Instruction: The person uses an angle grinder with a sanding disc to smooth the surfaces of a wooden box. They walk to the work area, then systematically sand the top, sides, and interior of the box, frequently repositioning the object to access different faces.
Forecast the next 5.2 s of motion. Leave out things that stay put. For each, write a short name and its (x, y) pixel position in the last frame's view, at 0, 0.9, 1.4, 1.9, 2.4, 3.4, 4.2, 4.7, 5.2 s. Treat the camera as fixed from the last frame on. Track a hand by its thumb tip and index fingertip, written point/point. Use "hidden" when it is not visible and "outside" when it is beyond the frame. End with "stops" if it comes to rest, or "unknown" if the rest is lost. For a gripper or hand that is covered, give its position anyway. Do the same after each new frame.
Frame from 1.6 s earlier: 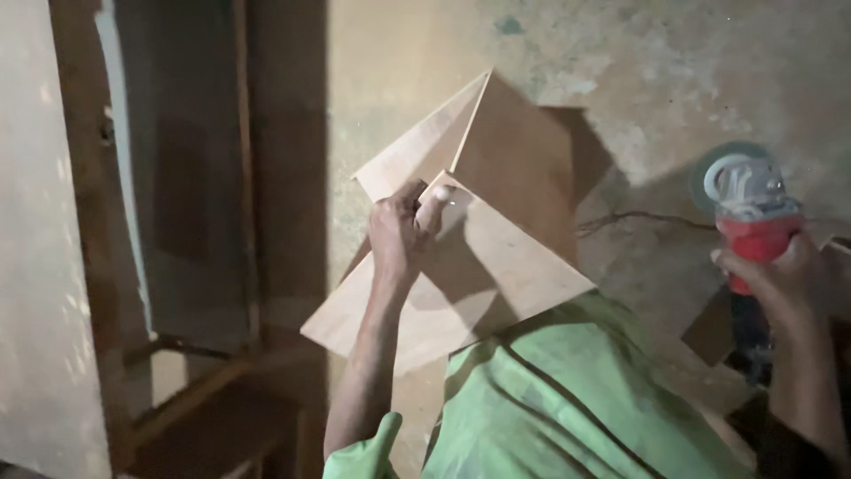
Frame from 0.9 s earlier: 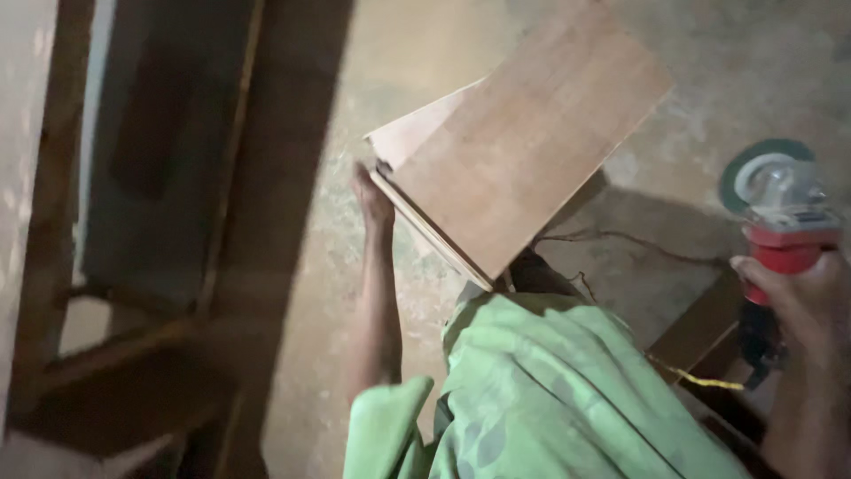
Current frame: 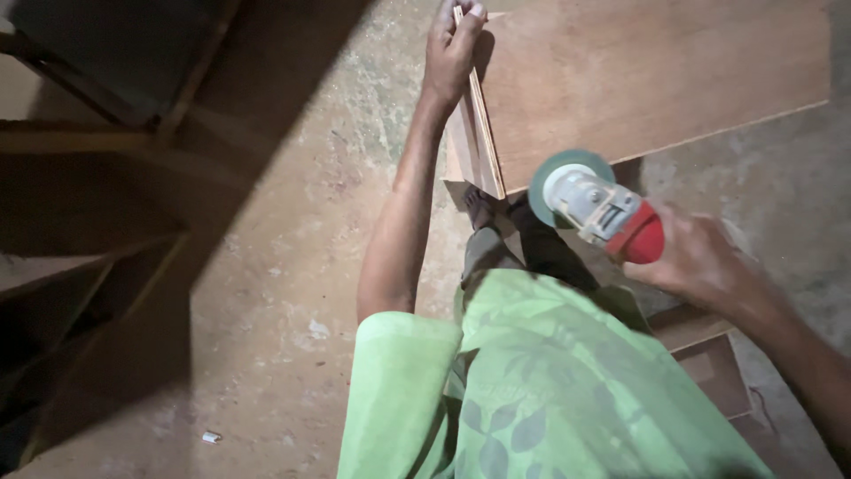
plywood drawer box: (645, 73) (642, 81) (623, 85) (606, 75) (572, 88) (599, 130) (615, 99) (636, 107) (636, 107)
red angle grinder with sanding disc: (625, 226) (710, 208) (655, 212) outside (742, 182) outside (803, 242) (689, 264) (745, 256)
left hand: (475, 7)/(479, 16) (476, 9)/(474, 20) (460, 16)/(461, 25) (447, 23)/(445, 27) (424, 33)/(428, 31) (619, 57)/(569, 70) (622, 47)/(612, 14) (621, 56)/(589, 43) unknown
right hand: (621, 266)/(640, 209) (694, 249)/(726, 209) (651, 251)/(670, 205) (824, 209)/outside (745, 222)/(769, 169) outside (778, 275)/(822, 218) (691, 299)/(700, 249) (731, 297)/(755, 244)

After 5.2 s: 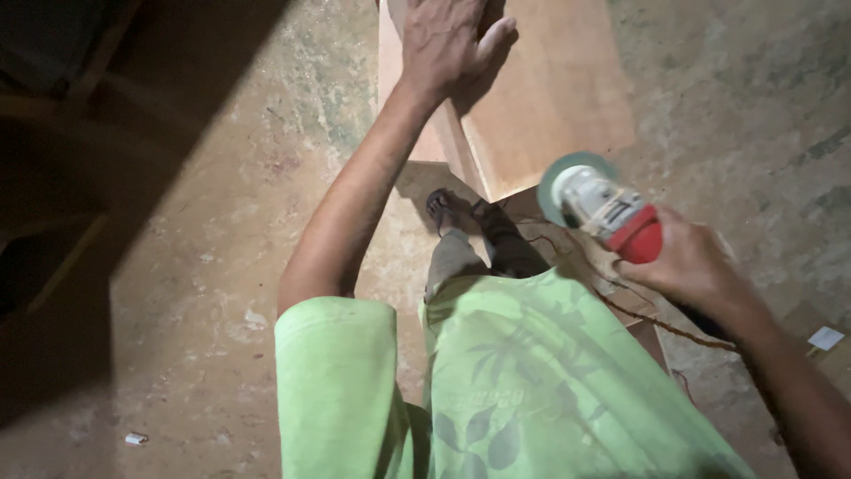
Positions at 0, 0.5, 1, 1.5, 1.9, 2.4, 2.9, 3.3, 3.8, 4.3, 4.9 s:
plywood drawer box: (526, 75) (522, 73) (504, 45) (491, 27) (486, 9) outside outside (493, 47) (476, 105) (486, 114) (489, 115)
red angle grinder with sanding disc: (630, 229) (625, 223) (690, 203) (687, 200) (752, 215) (740, 235) (750, 185) (735, 180) (631, 211) (516, 250) (543, 246)
right hand: (616, 268)/(641, 217) (617, 257)/(637, 208) (662, 239)/(700, 192) (672, 238)/(700, 191) (717, 240)/(758, 210) (711, 253)/(737, 241) (714, 211)/(749, 195) (701, 206)/(738, 180) (607, 241)/(642, 197) (518, 277)/(528, 235) (537, 277)/(555, 231)

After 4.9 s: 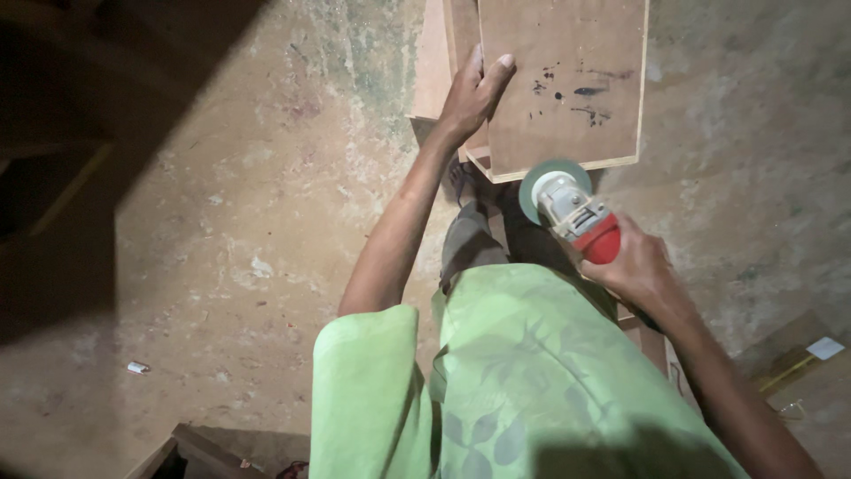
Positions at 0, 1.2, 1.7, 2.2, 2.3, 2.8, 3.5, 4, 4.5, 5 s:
plywood drawer box: (556, 80) (552, 65) (538, 55) (516, 35) (510, 21) (621, 75) (624, 71) (629, 70) (630, 81) (593, 84)
red angle grinder with sanding disc: (592, 233) (654, 223) (618, 228) (702, 216) (700, 216) (747, 243) (568, 220) (527, 211) (606, 219) (689, 213)
left hand: (506, 59)/(503, 55) (497, 60)/(497, 54) (489, 63)/(488, 65) (470, 34)/(456, 56) (469, 33)/(450, 52) (547, 49)/(509, 56) (479, 29)/outside (486, 27)/outside (479, 34)/(458, 12) (449, 36)/(437, 26)
right hand: (581, 265)/(606, 218) (637, 252)/(668, 215) (616, 258)/(641, 218) (672, 242)/(713, 208) (676, 241)/(719, 203) (711, 260)/(751, 235) (568, 248)/(585, 205) (531, 240)/(542, 201) (596, 251)/(623, 210) (670, 246)/(708, 207)

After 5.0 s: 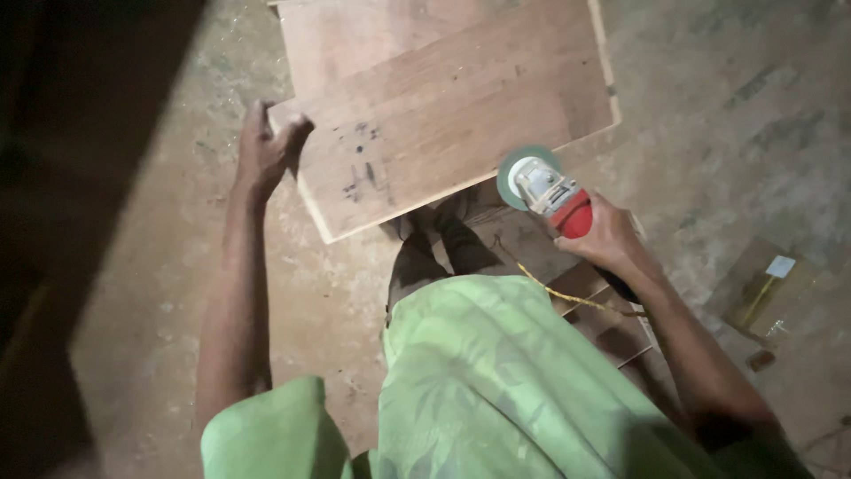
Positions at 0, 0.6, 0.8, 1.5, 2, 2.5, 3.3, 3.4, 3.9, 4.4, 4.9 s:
plywood drawer box: (445, 120) (460, 112) (447, 124) (450, 119) (434, 121) (418, 125) (437, 117) (441, 115) (404, 39) (430, 22) (416, 98)
red angle grinder with sanding disc: (565, 208) (516, 228) (429, 263) (502, 226) (632, 180) (580, 206) (694, 190) (692, 199) (712, 242) (679, 200) (579, 218)
left hand: (300, 117)/(288, 111) (325, 113)/(301, 90) (328, 114)/(299, 86) (316, 116)/(290, 99) (288, 123)/(274, 116) (270, 129)/(253, 121) (405, 53)/(378, 62) (419, 44)/(392, 70) outside (522, 171)/(530, 122) (411, 182)/(414, 132)
right hand: (558, 242)/(581, 197) (512, 262)/(526, 209) (437, 294)/(445, 249) (498, 262)/(520, 220) (622, 211)/(643, 175) (587, 234)/(605, 199) (670, 212)/(702, 181) (669, 223)/(692, 201) (684, 262)/(702, 246) (652, 223)/(681, 202) (562, 248)/(591, 203)

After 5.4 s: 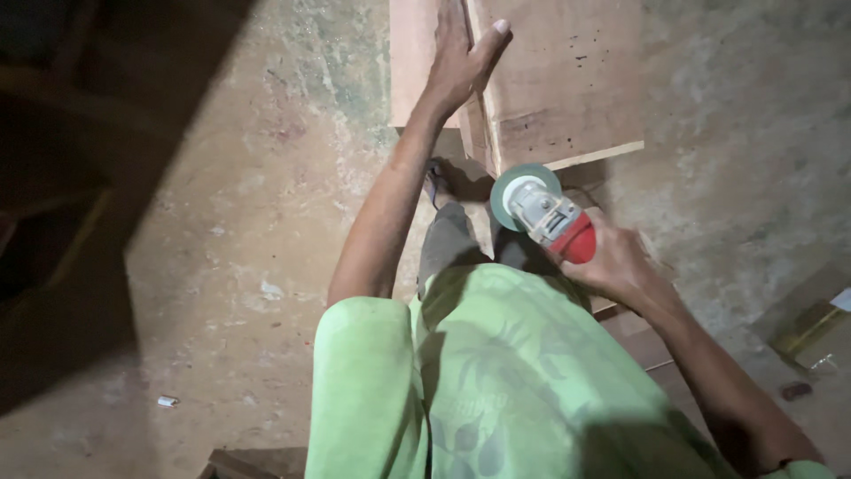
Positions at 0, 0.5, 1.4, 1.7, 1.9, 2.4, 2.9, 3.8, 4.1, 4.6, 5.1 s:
plywood drawer box: (556, 73) (556, 71) (541, 67) (529, 61) (521, 56) (512, 45) (517, 14) outside outside outside (503, 23)
red angle grinder with sanding disc: (566, 233) (601, 230) (640, 217) (676, 211) (705, 209) (637, 214) (751, 226) (772, 239) (771, 239) (778, 195) (729, 165)
left hand: (503, 29)/outside (502, 32)/outside (487, 37)/outside (482, 37)/outside (479, 36)/outside (476, 33)/outside (529, 111)/(535, 49) (623, 64)/(606, 55) outside (445, 94)/(458, 107) (474, 123)/(479, 139)
right hand: (562, 263)/(583, 222) (589, 259)/(611, 218) (629, 248)/(653, 207) (660, 242)/(690, 202) (675, 239)/(714, 202) (627, 245)/(656, 201) (721, 251)/(752, 227) (742, 259)/(764, 247) (738, 259)/(762, 248) (744, 221)/(777, 201) (698, 203)/(739, 152)

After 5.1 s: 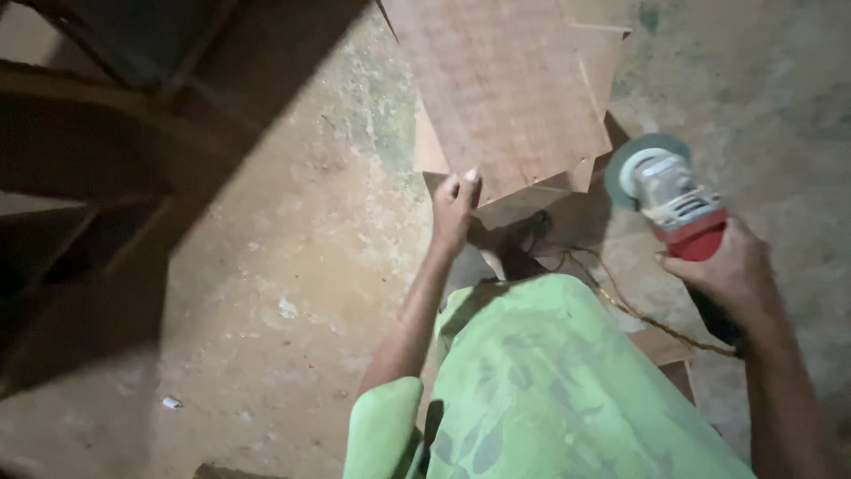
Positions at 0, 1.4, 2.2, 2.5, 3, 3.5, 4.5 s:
plywood drawer box: (499, 93) (503, 97) (502, 99) (516, 107) (514, 99) (483, 62) (577, 123)
red angle grinder with sanding disc: (691, 229) (569, 244) (685, 213) (580, 240) (647, 217) (738, 200) (649, 246)
left hand: (468, 169)/(474, 184) (466, 99)/(463, 90) (462, 100)/(453, 87) (469, 96)/(463, 81) (472, 95)/(466, 97) (478, 123)/(425, 108) (485, 81)/(487, 57)
right hand: (661, 260)/(702, 219) (568, 276)/(585, 235) (662, 250)/(700, 209) (577, 272)/(598, 231) (629, 256)/(658, 218) (699, 235)/(745, 201) (616, 279)/(665, 240)

